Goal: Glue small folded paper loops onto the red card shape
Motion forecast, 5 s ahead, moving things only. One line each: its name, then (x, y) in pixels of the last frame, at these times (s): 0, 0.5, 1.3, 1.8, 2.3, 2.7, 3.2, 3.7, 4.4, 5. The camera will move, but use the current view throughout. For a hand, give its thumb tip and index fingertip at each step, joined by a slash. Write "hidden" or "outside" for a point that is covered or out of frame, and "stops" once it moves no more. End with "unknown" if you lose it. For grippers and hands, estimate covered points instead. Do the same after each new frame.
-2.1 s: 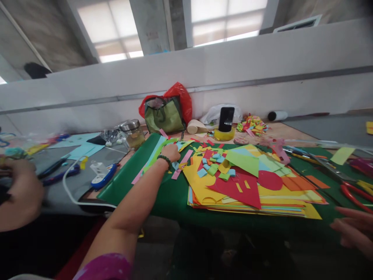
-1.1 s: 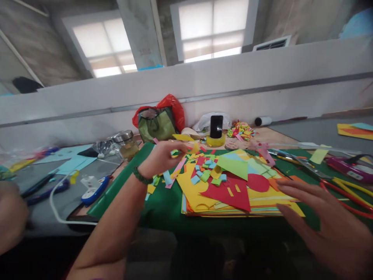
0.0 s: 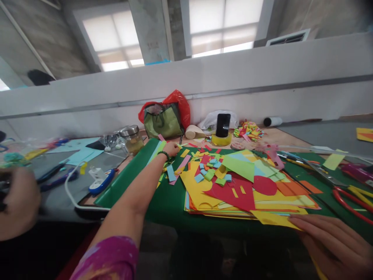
long yellow paper strip: hidden (297, 180) (230, 196) (225, 197) (229, 196) (229, 195) (231, 195) (230, 195) (228, 195) (231, 195)

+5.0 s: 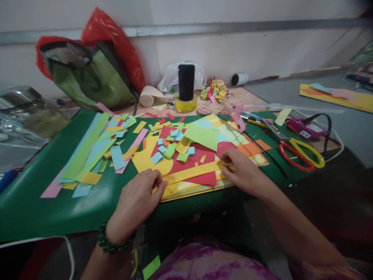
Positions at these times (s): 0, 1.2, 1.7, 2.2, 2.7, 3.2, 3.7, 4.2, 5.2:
left hand: (162, 180)/(159, 185) (168, 187)/(187, 178) (172, 212)/(168, 184) (191, 224)/(173, 179) (196, 217)/(185, 179) (191, 213)/(182, 181) (182, 207)/(175, 181) (185, 212)/(170, 179) (205, 190)/(203, 171)
right hand: (224, 165)/(222, 164) (212, 183)/(202, 177) (234, 179)/(214, 174) (230, 175)/(217, 178) (200, 186)/(191, 179) (232, 177)/(217, 173) (242, 173)/(224, 169) (281, 155)/(268, 151) (268, 132)/(270, 124)

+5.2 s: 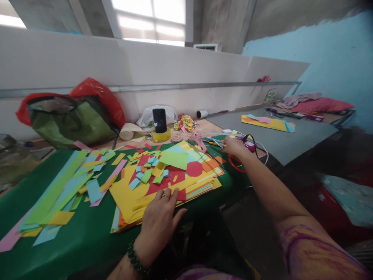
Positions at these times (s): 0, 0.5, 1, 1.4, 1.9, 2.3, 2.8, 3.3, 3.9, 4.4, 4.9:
yellow and black utility knife: (217, 142) (218, 142) (240, 140) (229, 191) (228, 194) (231, 196) (240, 197) (235, 201) (227, 194) stops
left hand: (180, 206)/(177, 189) (185, 205)/(179, 190) (181, 197)/(180, 184) (200, 214)/(194, 186) (201, 217)/(194, 186) (192, 189)/(193, 189) (212, 218)/(212, 231) (225, 269)/(198, 242) (201, 222)/(192, 189) stops
right hand: (224, 151)/(224, 145) (220, 146)/(221, 146) (239, 144)/(242, 140) (234, 196)/(227, 189) (235, 199)/(229, 192) (237, 202)/(231, 194) (245, 206)/(242, 203) (237, 209)/(238, 200) (231, 199)/(230, 191) stops

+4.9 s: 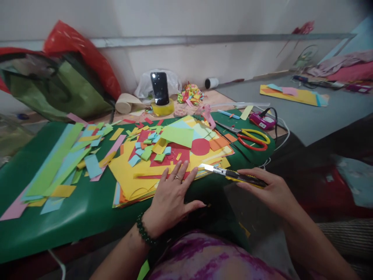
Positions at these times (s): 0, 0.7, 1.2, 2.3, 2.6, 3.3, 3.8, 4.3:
yellow and black utility knife: (235, 175) (232, 173) (233, 173) (226, 177) (224, 177) (230, 174) (226, 174) (225, 175)
left hand: (205, 204)/(197, 168) (206, 205)/(197, 168) (207, 205)/(197, 169) (204, 209)/(191, 168) (200, 209)/(188, 171) (206, 204)/(192, 169) stops
right hand: (238, 182)/(236, 173) (235, 179)/(234, 172) (236, 179)/(233, 171) (230, 182)/(227, 175) (229, 182)/(226, 175) (233, 179)/(230, 172) (231, 179)/(228, 172) (229, 180)/(225, 173)

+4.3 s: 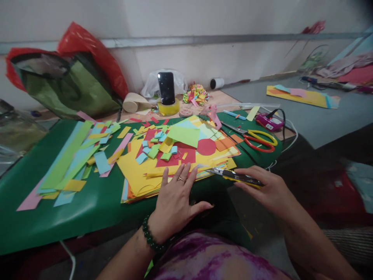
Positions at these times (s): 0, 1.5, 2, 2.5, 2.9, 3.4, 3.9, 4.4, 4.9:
long yellow paper strip: (180, 170) (183, 168) (183, 169) (182, 167) (182, 165) (186, 167) (188, 166) (185, 169) (184, 169)
yellow and black utility knife: (231, 175) (222, 177) (223, 179) (226, 175) (226, 172) (221, 172) (224, 174) (218, 177) (218, 175)
left hand: (212, 204)/(197, 168) (198, 204)/(186, 170) (202, 203)/(187, 170) (195, 200)/(183, 170) (195, 199)/(182, 169) (199, 203)/(187, 169) (200, 205)/(187, 170) (190, 208)/(179, 171) (187, 210)/(174, 173)
right hand: (235, 180)/(232, 172) (229, 182)/(224, 175) (228, 184)/(224, 177) (231, 180)/(228, 173) (230, 177)/(227, 170) (226, 178)/(223, 170) (227, 179)/(223, 173) (223, 182)/(219, 175) (224, 181)/(220, 173)

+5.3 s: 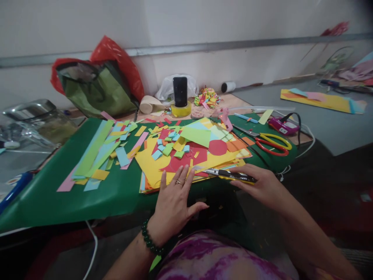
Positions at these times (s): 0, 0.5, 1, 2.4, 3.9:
yellow and black utility knife: (227, 174) (228, 177) (227, 179) (226, 179) (218, 186)
left hand: (208, 204)/(195, 170) (208, 206)/(194, 170) (201, 205)/(189, 170) (201, 201)/(188, 171) (200, 201)/(186, 171)
right hand: (232, 179)/(229, 173) (234, 182)/(230, 175) (232, 183)/(228, 176) (232, 183)/(228, 176) (224, 190)/(220, 184)

